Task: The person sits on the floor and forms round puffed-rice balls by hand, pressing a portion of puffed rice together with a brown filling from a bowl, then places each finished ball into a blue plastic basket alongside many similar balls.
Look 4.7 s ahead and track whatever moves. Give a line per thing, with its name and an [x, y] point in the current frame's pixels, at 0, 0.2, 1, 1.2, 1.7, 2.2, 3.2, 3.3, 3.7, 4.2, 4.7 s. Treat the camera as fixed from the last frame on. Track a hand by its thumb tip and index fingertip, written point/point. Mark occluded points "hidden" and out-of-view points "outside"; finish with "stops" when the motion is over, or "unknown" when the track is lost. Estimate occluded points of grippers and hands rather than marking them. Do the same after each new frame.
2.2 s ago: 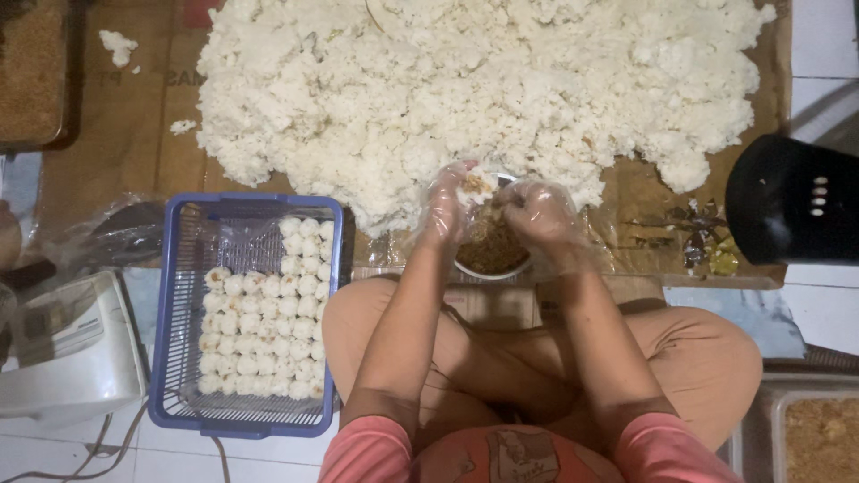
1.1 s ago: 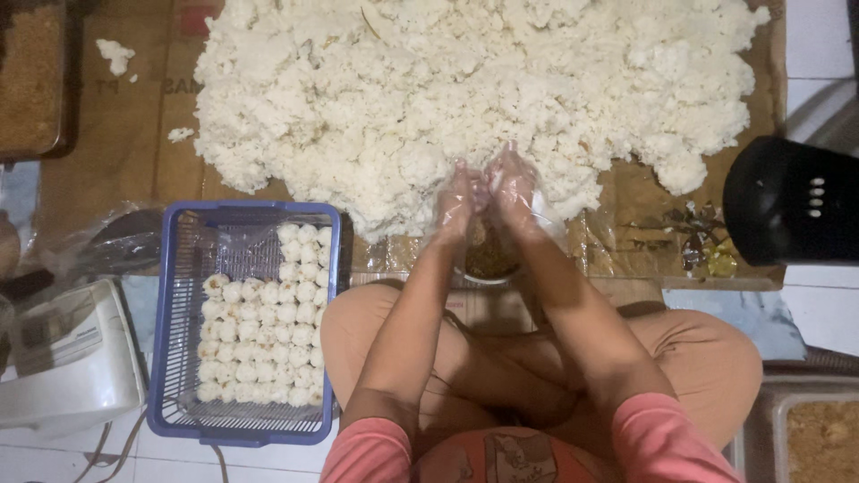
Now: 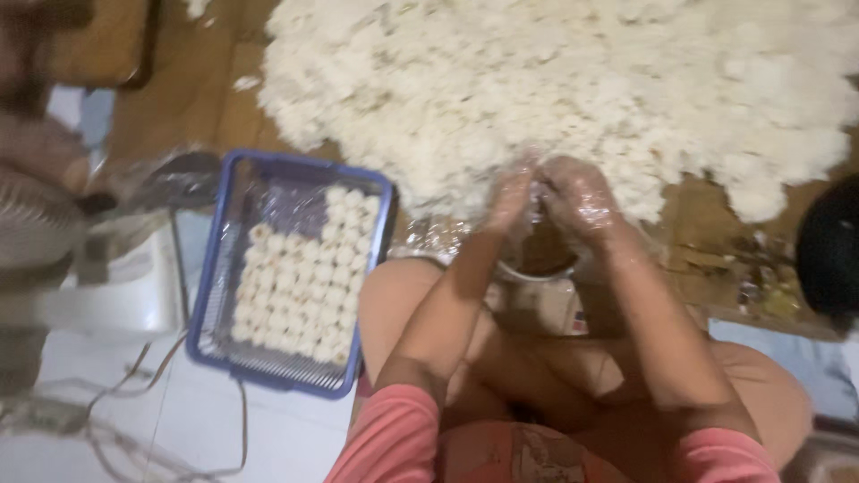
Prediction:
white filled rice ball: hidden hidden hidden hidden hidden hidden [517, 176] [520, 175] [522, 178] [533, 190] [528, 179]
left hand: [528, 153]/[538, 170] [545, 154]/[544, 162] [344, 226]/[332, 228] [353, 185]/[340, 183] [542, 166]/[539, 160] [516, 160]/[515, 155] [510, 149]/[512, 143] [521, 159]/[515, 146] [522, 166]/[520, 150] [526, 174]/[543, 158] [504, 153]/[526, 171]
right hand: [540, 187]/[538, 177] [548, 188]/[542, 178] [627, 199]/[631, 190] [643, 202]/[650, 186] [636, 209]/[639, 198] [601, 169]/[605, 168] [520, 201]/[522, 195] [508, 229]/[515, 226] [517, 220]/[522, 222] [545, 189]/[538, 188] [510, 202]/[509, 189]

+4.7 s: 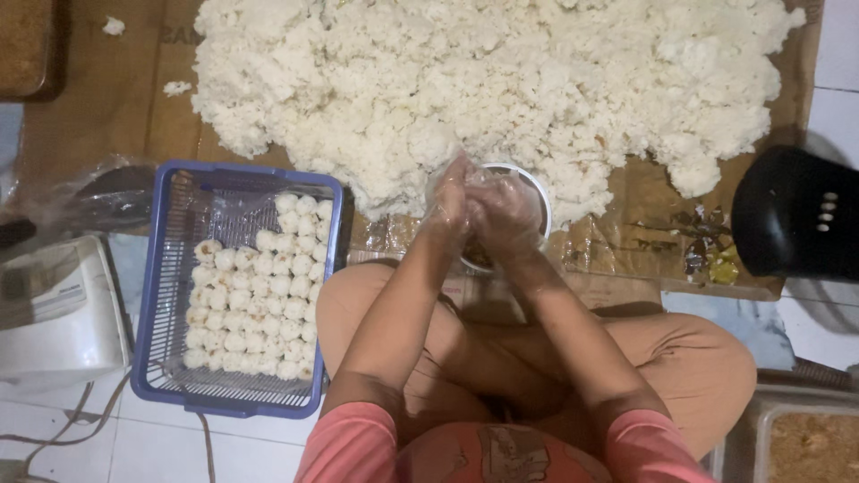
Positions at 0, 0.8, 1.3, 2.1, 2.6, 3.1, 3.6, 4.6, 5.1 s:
white filled rice ball: [484, 173] [475, 157] hidden hidden hidden hidden [246, 237] stops
white filled rice ball: hidden hidden hidden hidden hidden hidden hidden [472, 164] [485, 179]
left hand: [459, 148]/[483, 164] [462, 147]/[481, 151] [462, 151]/[472, 164] [460, 141]/[454, 142] [291, 220]/[275, 212] [345, 145]/[321, 140] [481, 175]/[484, 161] [457, 137]/[467, 133] [478, 171]/[490, 162]
right hand: [469, 197]/[466, 184] [489, 163]/[479, 143] [475, 185]/[467, 173] [482, 177]/[484, 174] [600, 211]/[619, 201] [602, 188]/[613, 179] [570, 159]/[575, 159] [488, 188]/[490, 178] [499, 191]/[496, 195]

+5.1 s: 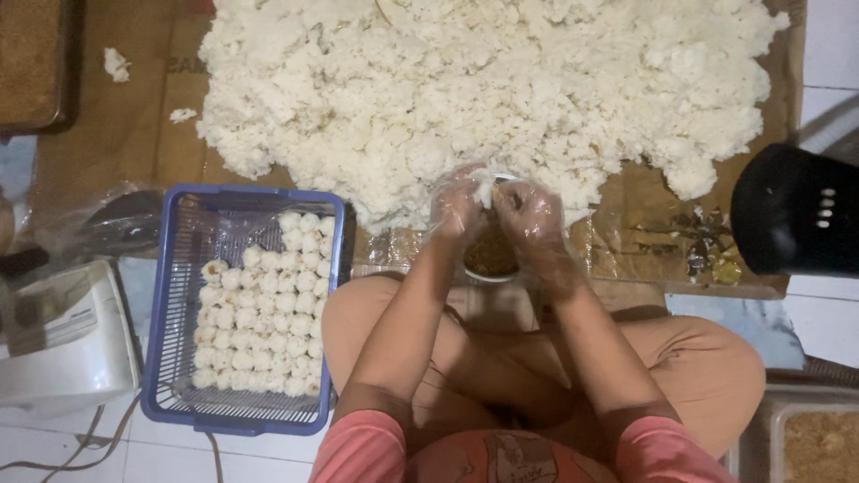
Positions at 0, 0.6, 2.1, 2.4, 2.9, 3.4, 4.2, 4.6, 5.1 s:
white filled rice ball: [485, 189] [473, 185] hidden [490, 173] hidden hidden hidden hidden [233, 259]
left hand: [477, 182]/[488, 173] [463, 168]/[478, 161] [471, 153]/[472, 175] [469, 161]/[485, 173] [476, 168]/[472, 170] [474, 160]/[485, 177] [269, 225]/[250, 218] [286, 232]/[262, 226] [461, 171]/[460, 156]
right hand: [498, 200]/[496, 205] [518, 193]/[506, 190] [479, 186]/[473, 189] [506, 151]/[489, 158] [472, 197]/[464, 188] [492, 193]/[485, 179] [606, 196]/[613, 197] [596, 202]/[607, 198] [568, 162]/[572, 150]

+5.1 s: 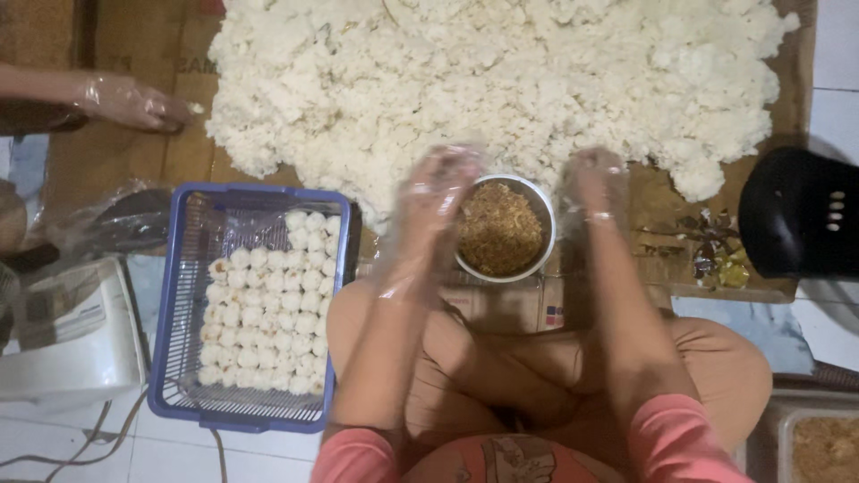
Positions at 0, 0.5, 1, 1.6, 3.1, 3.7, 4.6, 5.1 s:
white filled rice ball: hidden hidden hidden [477, 184] [488, 186] [487, 193] [499, 189] hidden
left hand: [467, 171]/[467, 156] [481, 168]/[485, 167] [465, 162]/[501, 174] [478, 171]/[463, 166] [478, 173]/[486, 163] [458, 159]/[494, 164] [489, 162]/[494, 178] [491, 172]/[492, 169]
right hand: [574, 163]/[578, 151] [564, 175]/[566, 171] [477, 213]/[475, 177] [484, 230]/[486, 225] [499, 242]/[496, 240] [503, 193]/[493, 183] [506, 166]/[501, 174] [500, 195]/[495, 186]

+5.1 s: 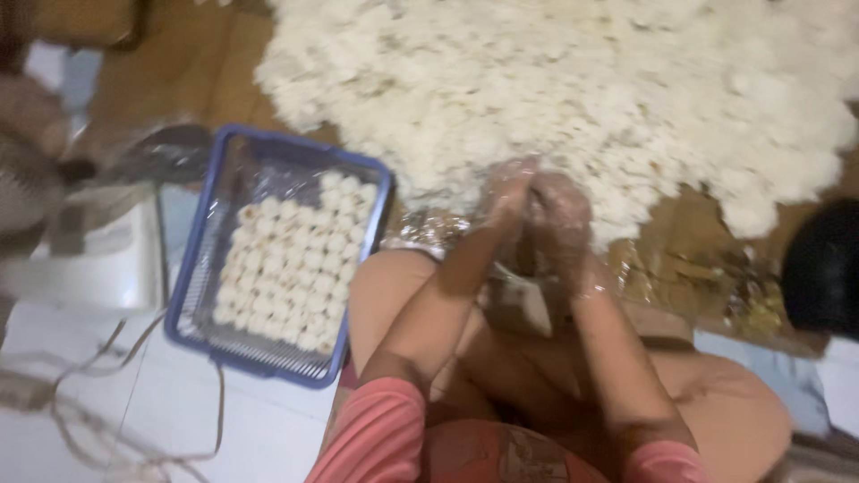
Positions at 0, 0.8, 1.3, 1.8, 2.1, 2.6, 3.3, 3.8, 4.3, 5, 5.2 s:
white clump of rice: hidden hidden hidden hidden hidden hidden hidden [526, 179] [519, 176] [522, 163] [527, 161]
left hand: [530, 168]/[531, 165] [284, 179]/[274, 180] [311, 168]/[295, 168] [467, 121]/[478, 107] [525, 172]/[533, 168] [532, 175]/[539, 169] [511, 147]/[528, 163] [522, 156]/[520, 153] [524, 164]/[529, 165] [529, 150]/[540, 137] [528, 152]/[539, 140]
right hand: [537, 192]/[533, 182] [642, 228]/[655, 219] [626, 231]/[638, 223] [633, 203]/[636, 197] [603, 205]/[605, 199] [634, 185]/[630, 186] [510, 186]/[513, 173] [610, 145]/[620, 140] [534, 173]/[535, 171] [541, 164]/[545, 165] [549, 157]/[547, 150]

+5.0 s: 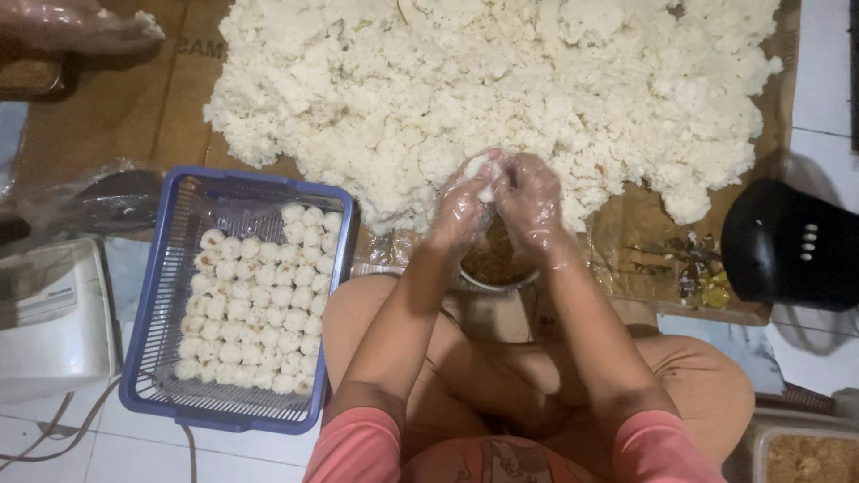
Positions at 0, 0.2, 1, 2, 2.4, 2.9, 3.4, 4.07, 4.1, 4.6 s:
left hand: [488, 164]/[496, 151] [487, 166]/[495, 154] [483, 169]/[486, 174] [476, 161]/[484, 146] [486, 167]/[484, 159] [458, 158]/[494, 170] [467, 158]/[491, 154] [479, 176]/[474, 163] [478, 176]/[478, 165] [470, 175]/[478, 166]
right hand: [500, 176]/[504, 177] [507, 169]/[504, 163] [495, 179]/[498, 172] [492, 164]/[494, 157] [618, 205]/[636, 211] [542, 174]/[546, 167] [502, 187]/[499, 177] [510, 222]/[516, 193] [501, 232]/[507, 208] [505, 212]/[500, 209]

